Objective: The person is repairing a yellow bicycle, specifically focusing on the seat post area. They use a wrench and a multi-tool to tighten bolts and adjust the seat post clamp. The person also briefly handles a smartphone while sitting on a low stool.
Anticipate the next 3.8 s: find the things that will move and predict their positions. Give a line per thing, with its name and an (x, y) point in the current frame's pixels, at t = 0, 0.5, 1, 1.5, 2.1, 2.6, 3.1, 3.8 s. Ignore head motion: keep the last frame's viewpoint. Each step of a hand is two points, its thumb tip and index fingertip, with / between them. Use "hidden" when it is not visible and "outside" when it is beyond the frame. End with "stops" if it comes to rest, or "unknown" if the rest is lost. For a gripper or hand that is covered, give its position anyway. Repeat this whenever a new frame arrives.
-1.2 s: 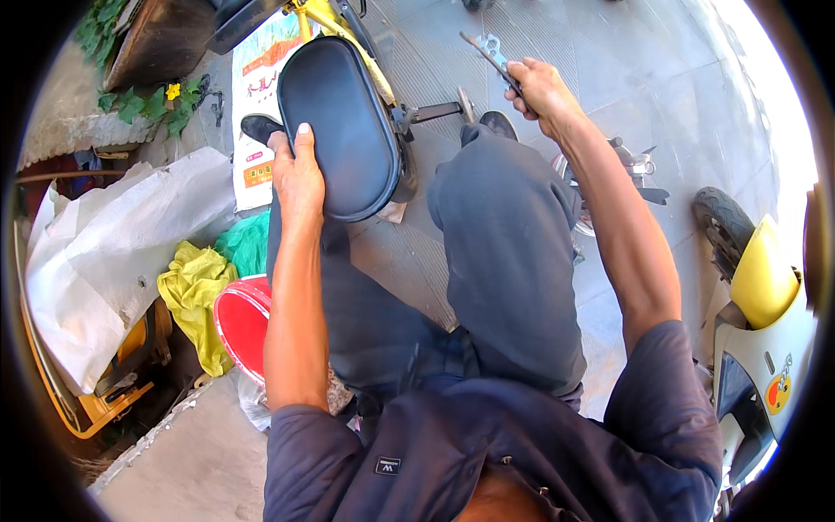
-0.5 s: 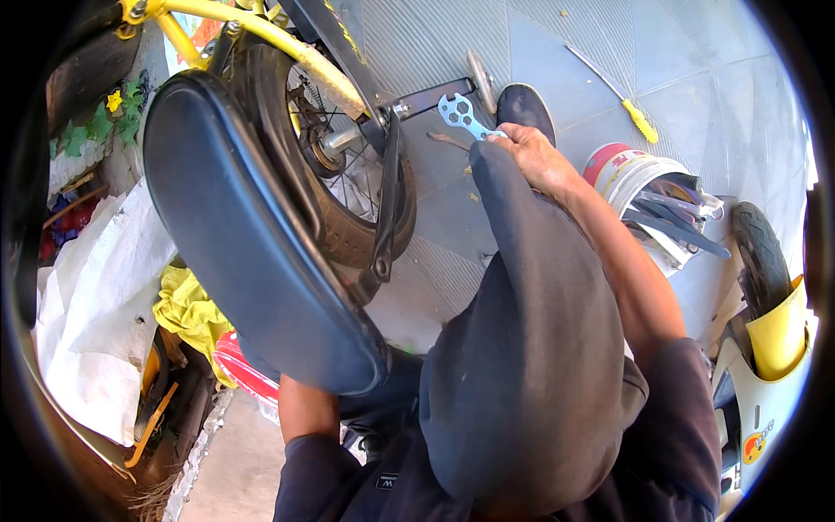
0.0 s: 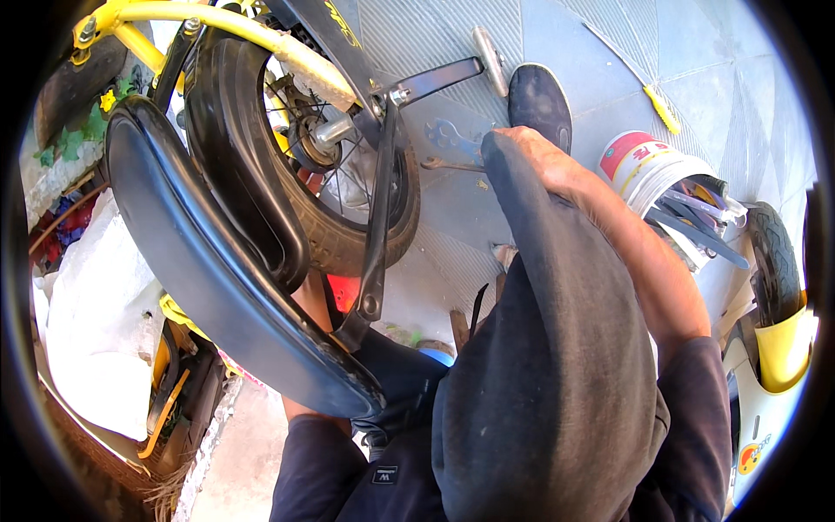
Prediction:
flat silver-blue multi-tool spanner: (461, 142) (465, 139) (462, 140) (459, 137) (470, 124) (443, 110) (432, 121) (438, 97)
dark open-end wrench: (465, 166) (465, 160) (463, 162) (461, 164) (458, 160) (465, 181) (473, 185) (460, 238)
left hand: (306, 198)/(329, 191) (349, 213)/(367, 209) (398, 221)/(413, 220) (484, 180)/(487, 171) (465, 154)/(482, 160) (468, 172)/(479, 190) (489, 192)/(493, 203) (467, 231)/(472, 250)
right hand: (490, 159)/(492, 163) (479, 150)/(490, 162) (479, 149)/(484, 152) (485, 153)/(489, 164) (495, 144)/(495, 152) (468, 129)/(456, 127) (461, 161)/(461, 141) (450, 90)/(433, 114)

